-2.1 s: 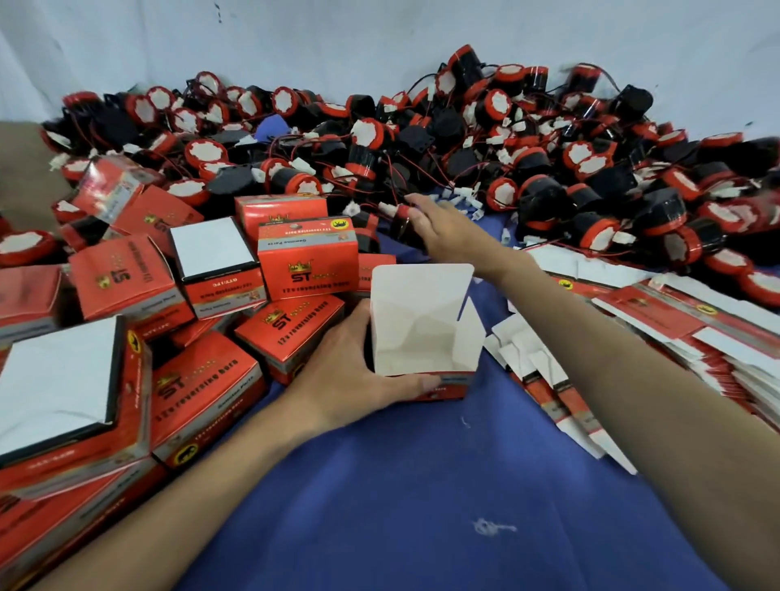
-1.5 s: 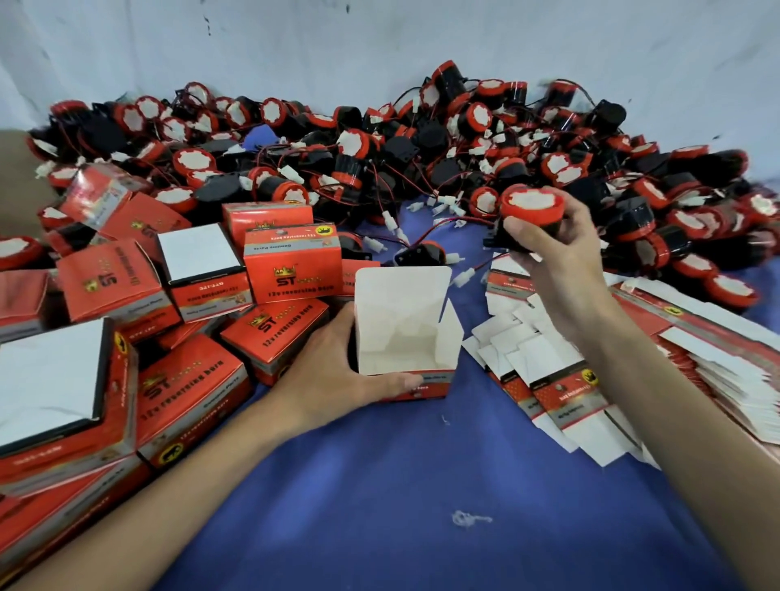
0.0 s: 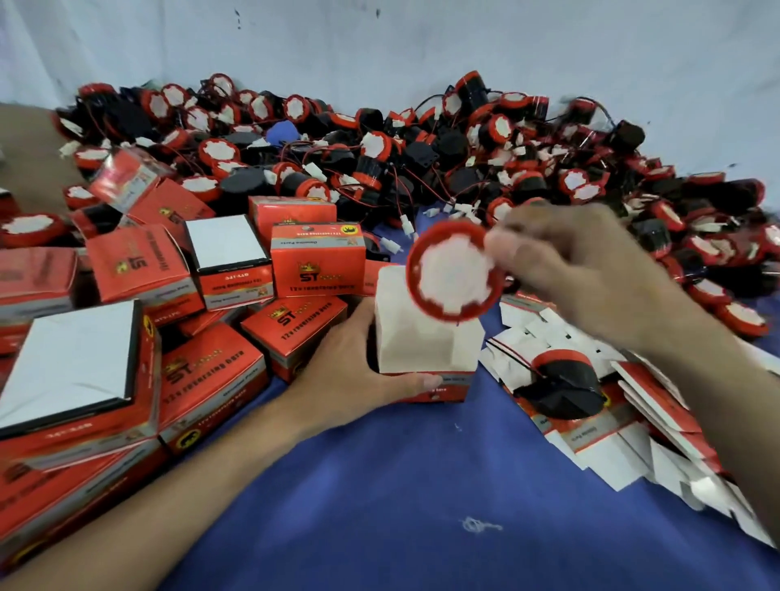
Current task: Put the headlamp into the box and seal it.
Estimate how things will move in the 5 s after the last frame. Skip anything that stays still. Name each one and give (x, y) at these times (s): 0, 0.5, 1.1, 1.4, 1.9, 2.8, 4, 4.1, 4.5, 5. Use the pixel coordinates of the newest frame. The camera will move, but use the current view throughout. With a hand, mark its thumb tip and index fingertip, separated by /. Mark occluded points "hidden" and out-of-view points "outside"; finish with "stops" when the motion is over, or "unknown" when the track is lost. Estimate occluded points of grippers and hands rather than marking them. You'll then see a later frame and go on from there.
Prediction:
red cardboard box: (425, 353) (431, 360) (441, 361) (435, 351) (436, 349) (441, 341) (433, 366) (433, 367) (432, 373) (437, 377)
red and black headlamp: (455, 271) (434, 364) (439, 361) hidden hidden hidden hidden hidden hidden hidden
left hand: (438, 380)/(413, 300) (439, 355)/(419, 321) (454, 355)/(435, 326) (442, 379)/(438, 332) (447, 388)/(430, 330) (422, 329)/(426, 326) (438, 360)/(432, 330) (430, 362)/(439, 325) (423, 367)/(440, 336) (433, 393)/(447, 359)
right hand: (456, 238)/(484, 290) (431, 320)/(446, 339) (450, 287)/(432, 295) (414, 332)/(405, 330) (401, 345)/(392, 348) (391, 384)/(393, 367) (460, 352)/(455, 321) (456, 366)/(460, 319) (453, 368)/(462, 320) (456, 379)/(453, 357)

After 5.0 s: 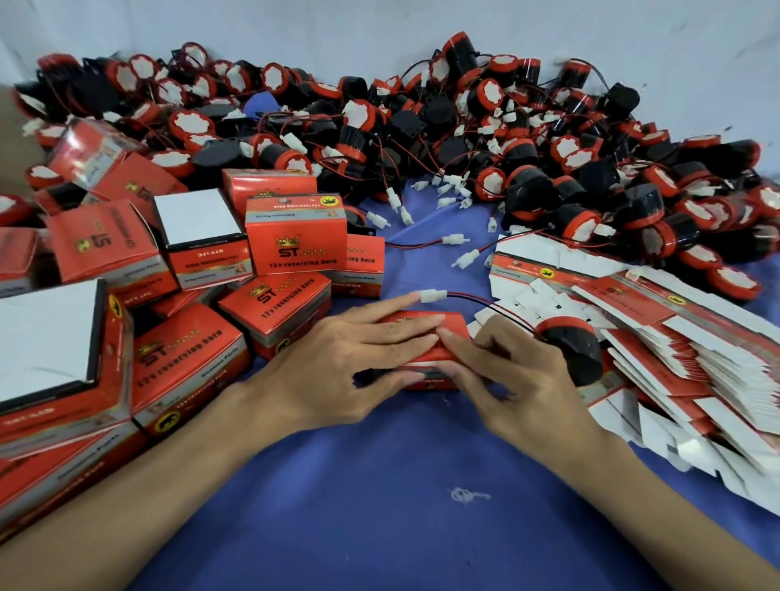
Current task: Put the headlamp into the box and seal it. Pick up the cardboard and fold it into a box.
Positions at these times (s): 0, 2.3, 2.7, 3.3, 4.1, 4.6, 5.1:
red cardboard box: (422, 350) (167, 165) stops
red cardboard box: hidden (389, 346) (420, 313) (424, 373) (414, 393) (419, 395) (417, 409)
left hand: (420, 367)/(434, 332) (393, 318)/(405, 295) (329, 211)/(369, 176) (420, 292)/(388, 280) (421, 306)/(457, 320) (427, 302)/(431, 297) (409, 328)/(392, 368)
right hand: (443, 352)/(440, 330) (381, 374)/(379, 319) (460, 202)/(491, 214) (472, 323)/(478, 299) (455, 327)/(429, 356) (461, 328)/(427, 303) (450, 339)/(420, 372)

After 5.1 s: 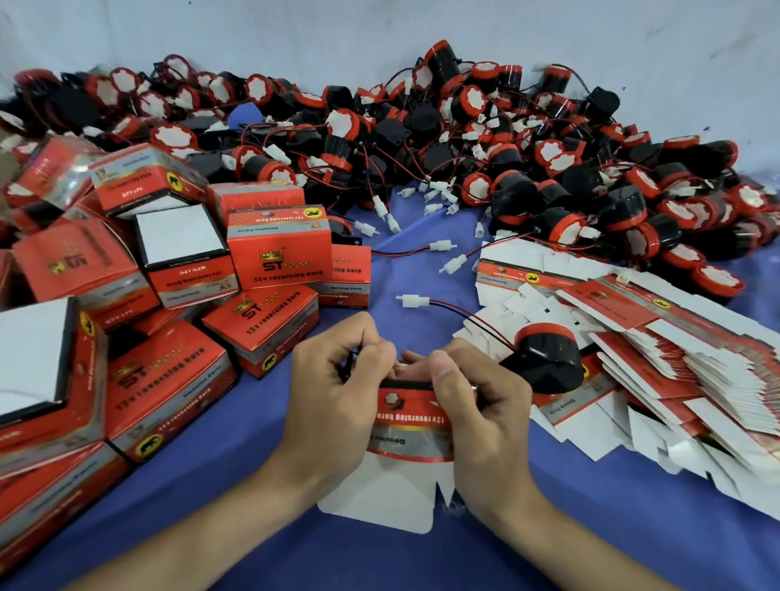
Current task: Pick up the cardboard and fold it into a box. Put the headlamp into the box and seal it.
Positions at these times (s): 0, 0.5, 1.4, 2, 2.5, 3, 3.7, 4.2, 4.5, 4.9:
red and black headlamp: (546, 357) (546, 357) (507, 458) (474, 327) (421, 357) (420, 362) (417, 374) (433, 367) (429, 366) (425, 371)
red cardboard box: (405, 423) (402, 393) (393, 328) (418, 348) (424, 347) (439, 364) (430, 357) (434, 364) stops
left hand: (394, 341)/(379, 381) (431, 349)/(453, 306) (393, 384)/(381, 290) (469, 433)/(384, 250) (464, 398)/(425, 311) (414, 362)/(430, 332) (412, 373)/(409, 325) (420, 370)/(396, 326) (409, 360)/(403, 326) (428, 364)/(413, 328)
right hand: (436, 350)/(408, 383) (429, 312)/(416, 307) (491, 548)/(469, 388) (413, 374)/(466, 290) (429, 356)/(424, 328) (441, 315)/(424, 324) (403, 332)/(400, 322) (426, 338)/(441, 321) (424, 318)/(429, 299) (456, 365)/(447, 332)

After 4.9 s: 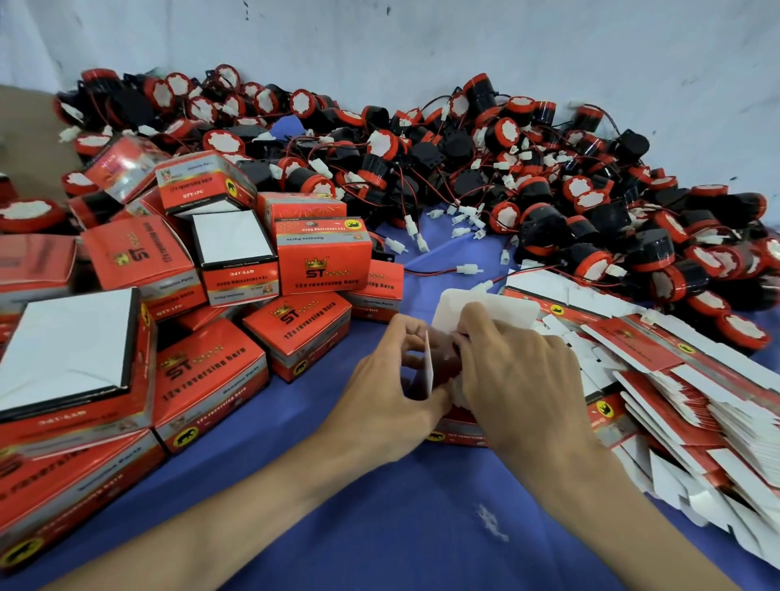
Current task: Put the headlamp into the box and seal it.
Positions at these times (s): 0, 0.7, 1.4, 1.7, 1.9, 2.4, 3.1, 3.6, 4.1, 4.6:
left hand: (456, 385)/(444, 349) (458, 376)/(455, 346) (458, 368)/(449, 334) (455, 370)/(449, 338) (453, 370)/(447, 337) (446, 358)/(451, 336) (452, 359)/(459, 325) (484, 399)/(477, 351) (449, 401)/(464, 366) (451, 413)/(459, 373)
right hand: (481, 389)/(477, 356) (442, 356)/(449, 351) (455, 391)/(425, 355) (451, 374)/(434, 325) (436, 378)/(429, 329) (438, 379)/(408, 380) (548, 371)/(518, 369) (499, 383)/(484, 360) (500, 411)/(493, 374) (477, 428)/(455, 390)

